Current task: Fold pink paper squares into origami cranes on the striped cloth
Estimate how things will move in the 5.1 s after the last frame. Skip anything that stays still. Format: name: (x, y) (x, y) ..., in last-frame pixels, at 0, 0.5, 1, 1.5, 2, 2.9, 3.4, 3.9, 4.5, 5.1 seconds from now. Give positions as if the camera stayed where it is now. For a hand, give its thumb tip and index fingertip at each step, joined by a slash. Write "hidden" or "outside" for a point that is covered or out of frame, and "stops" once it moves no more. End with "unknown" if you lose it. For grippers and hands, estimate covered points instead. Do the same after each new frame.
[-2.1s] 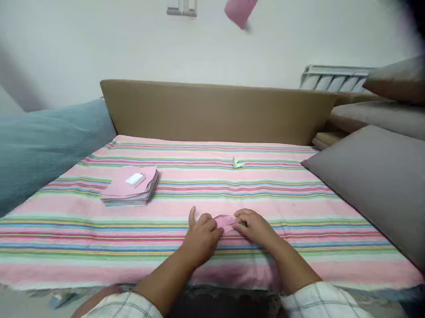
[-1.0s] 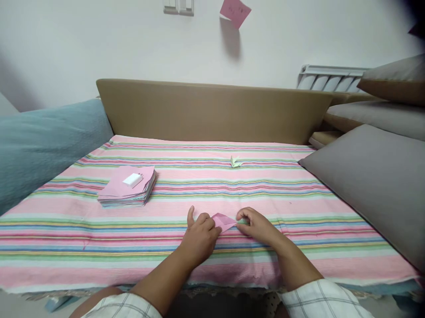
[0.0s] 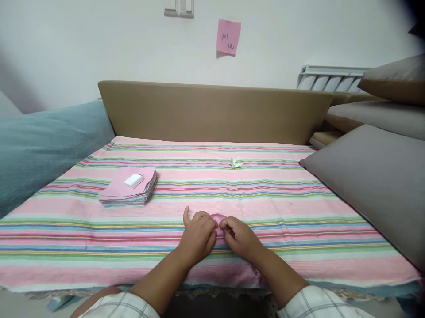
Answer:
partly folded pink origami paper: (218, 220) (214, 222) (213, 223) (211, 224) (209, 225) (212, 225) (210, 227) (209, 226) (213, 223) (212, 224)
left hand: (213, 230)/(217, 229) (206, 224)/(203, 225) (204, 223)/(204, 217) (200, 221)/(201, 219) (198, 222)/(197, 220) (198, 243)/(207, 232) (199, 242)/(203, 232) (198, 245)/(193, 239) (204, 232)/(201, 226) (203, 224)/(199, 230)
right hand: (228, 233)/(221, 232) (220, 234)/(213, 231) (217, 235)/(210, 234) (218, 235)/(209, 230) (218, 238)/(208, 231) (218, 238)/(208, 231) (218, 238)/(209, 233) (219, 240)/(210, 232) (218, 237)/(211, 231) (218, 236)/(211, 230)

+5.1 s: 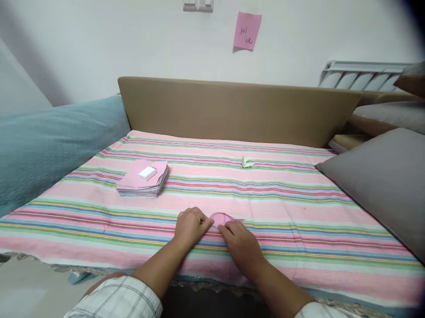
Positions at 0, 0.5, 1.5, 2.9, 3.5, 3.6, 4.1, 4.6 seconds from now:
partly folded pink origami paper: (220, 220) (220, 220) (220, 220) (224, 222) stops
left hand: (212, 219)/(207, 225) (211, 220)/(206, 224) (214, 242)/(222, 240) (227, 256)/(228, 232) (227, 256)/(227, 238) (227, 256)/(227, 238) (227, 255)/(227, 236) (227, 256)/(227, 234)
right hand: (226, 232)/(219, 226) (227, 235)/(219, 226) (226, 238)/(220, 232) (238, 225)/(240, 218) (237, 219)/(239, 222) (238, 219)/(239, 221) (243, 221)/(238, 223) (236, 226)/(226, 218)

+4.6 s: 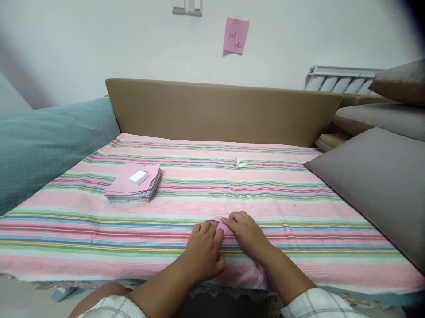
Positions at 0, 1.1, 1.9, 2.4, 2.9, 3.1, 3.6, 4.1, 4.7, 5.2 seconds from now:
partly folded pink origami paper: (222, 225) (220, 226) (215, 228) stops
left hand: (222, 259)/(222, 237) (221, 259)/(221, 235) (222, 259)/(221, 233) (220, 260)/(215, 229) (212, 257)/(208, 231) stops
right hand: (231, 227)/(221, 220) (228, 228)/(218, 220) (224, 232)/(215, 223) (225, 233)/(215, 225) (225, 233)/(215, 225) (225, 233)/(215, 225) (224, 231)/(217, 227) (224, 226)/(219, 225) stops

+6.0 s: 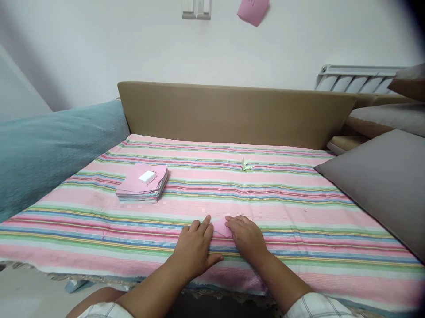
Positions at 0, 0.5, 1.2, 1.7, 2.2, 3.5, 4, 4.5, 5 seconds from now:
partly folded pink origami paper: (220, 227) (220, 227) (230, 230) (232, 229) (235, 229) (233, 227) (233, 226) (233, 227) (228, 227)
left hand: (222, 259)/(214, 229) (220, 258)/(212, 222) (233, 266)/(230, 230) (230, 265)/(230, 226) (234, 264)/(235, 225) (234, 264)/(233, 224) (235, 264)/(232, 225) (234, 264)/(232, 225) (231, 263)/(230, 220)
right hand: (232, 226)/(225, 225) (232, 226)/(225, 226) (237, 224)/(233, 224) (240, 226)/(238, 228) (247, 227)/(240, 229) (237, 217)/(241, 227) (237, 217)/(239, 224) (236, 216)/(240, 226) (232, 226)/(226, 220)

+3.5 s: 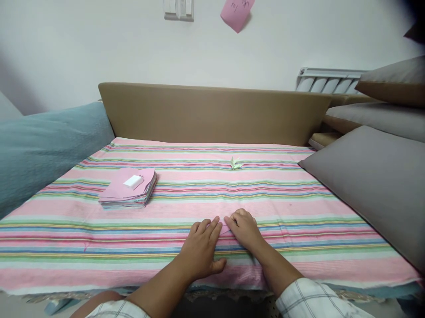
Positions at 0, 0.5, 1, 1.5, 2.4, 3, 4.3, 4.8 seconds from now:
partly folded pink origami paper: (224, 227) (223, 226) (223, 227) (219, 228) (214, 227) (220, 228) (223, 226) (219, 228)
left hand: (226, 264)/(223, 224) (226, 264)/(223, 225) (226, 264)/(223, 225) (223, 263)/(221, 220) (216, 261)/(209, 220) (218, 266)/(223, 233) stops
right hand: (227, 217)/(232, 226) (228, 217)/(230, 223) (226, 215)/(231, 226) (223, 225)/(216, 221) (224, 227)/(219, 221) (227, 233)/(219, 231) (247, 224)/(240, 227) (224, 231)/(216, 222)

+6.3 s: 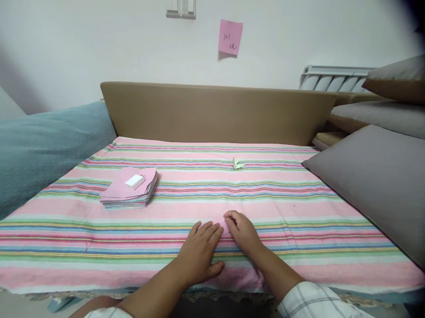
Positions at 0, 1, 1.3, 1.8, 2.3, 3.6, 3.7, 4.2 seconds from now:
partly folded pink origami paper: (224, 226) (225, 227) (226, 226) (226, 227) (225, 227) (214, 227) (214, 227) (219, 229)
left hand: (221, 267)/(226, 232) (223, 266)/(223, 231) (223, 266)/(223, 231) (223, 266)/(223, 231) (224, 266)/(223, 231) (213, 268)/(208, 227) (211, 268)/(207, 227) (216, 268)/(223, 236)
right hand: (229, 219)/(223, 218) (238, 227)/(230, 227) (245, 222)/(236, 220) (239, 225)/(234, 225) (242, 228)/(231, 227) (224, 226)/(215, 218) (224, 226)/(215, 218) (225, 229)/(216, 222)

